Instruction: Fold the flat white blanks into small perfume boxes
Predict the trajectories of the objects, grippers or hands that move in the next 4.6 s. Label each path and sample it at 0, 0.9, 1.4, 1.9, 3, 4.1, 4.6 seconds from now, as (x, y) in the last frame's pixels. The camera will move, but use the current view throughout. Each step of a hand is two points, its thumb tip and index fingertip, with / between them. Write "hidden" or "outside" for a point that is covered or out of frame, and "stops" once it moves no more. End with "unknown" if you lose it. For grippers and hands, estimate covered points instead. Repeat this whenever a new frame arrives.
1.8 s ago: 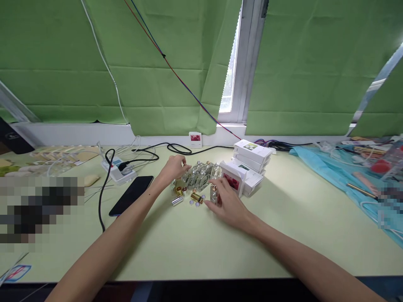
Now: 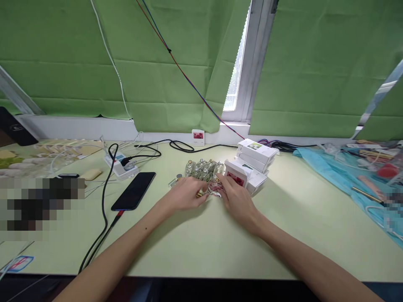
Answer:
small gold spray pump: (201, 194) (202, 195) (206, 180) (209, 180) (213, 182) stops
left hand: (206, 193)/(202, 197) (205, 195)/(201, 201) (212, 177)/(209, 181) (212, 176)/(207, 179) (214, 176)/(208, 180) (216, 180)/(214, 180) (216, 183)/(214, 182)
right hand: (226, 190)/(216, 175) (224, 190)/(218, 173) (221, 190)/(216, 174) (220, 190)/(216, 175) (215, 193)/(213, 184) stops

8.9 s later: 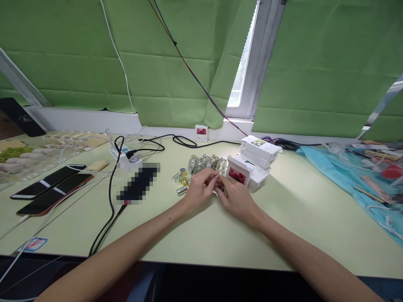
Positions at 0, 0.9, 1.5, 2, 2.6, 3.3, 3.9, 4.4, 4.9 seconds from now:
left hand: (217, 177)/(220, 177) (216, 176)/(221, 173) (216, 176)/(220, 172) (217, 176)/(219, 172) (217, 178)/(217, 169) (204, 180)/(201, 186) (199, 190)/(200, 192) (202, 189)/(200, 192) (203, 185)/(198, 189)

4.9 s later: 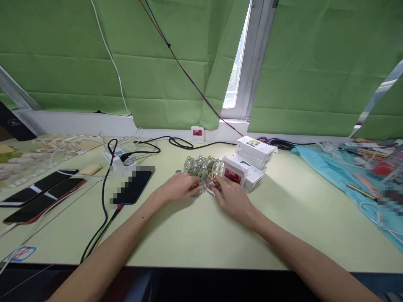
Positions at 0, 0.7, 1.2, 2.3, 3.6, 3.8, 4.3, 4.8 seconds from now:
gold perfume cap: (196, 186) (203, 174) (214, 185) (214, 174) stops
left hand: (199, 187)/(194, 191) (205, 177)/(204, 172) (211, 191)/(216, 181) (208, 179)/(213, 172) (215, 183)/(213, 171) (215, 184)/(213, 171) (215, 184)/(213, 172) (215, 183)/(214, 176)
right hand: (213, 187)/(214, 182) (215, 181)/(217, 167) (216, 189)/(209, 178) (222, 179)/(214, 172) (219, 174)/(210, 168) (218, 174)/(209, 169) stops

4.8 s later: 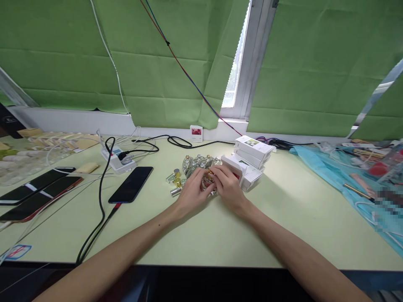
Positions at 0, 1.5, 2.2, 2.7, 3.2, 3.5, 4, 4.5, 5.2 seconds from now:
left hand: (213, 183)/(212, 176) (212, 183)/(212, 182) (212, 184)/(212, 183) (212, 184)/(214, 180) (212, 184)/(212, 184) (213, 184)/(213, 183) (212, 184)/(214, 180) (212, 184)/(211, 183) (211, 185)/(211, 182)

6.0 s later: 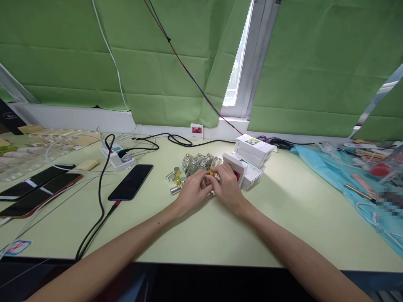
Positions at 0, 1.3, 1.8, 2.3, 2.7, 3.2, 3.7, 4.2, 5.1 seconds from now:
right hand: (210, 175)/(209, 174) (212, 175)/(206, 170) (210, 175)/(208, 173) (209, 175)/(210, 175) (210, 176)/(209, 173) (214, 177)/(208, 171) (215, 178)/(209, 170) (221, 177)/(216, 170) (221, 176)/(216, 171)

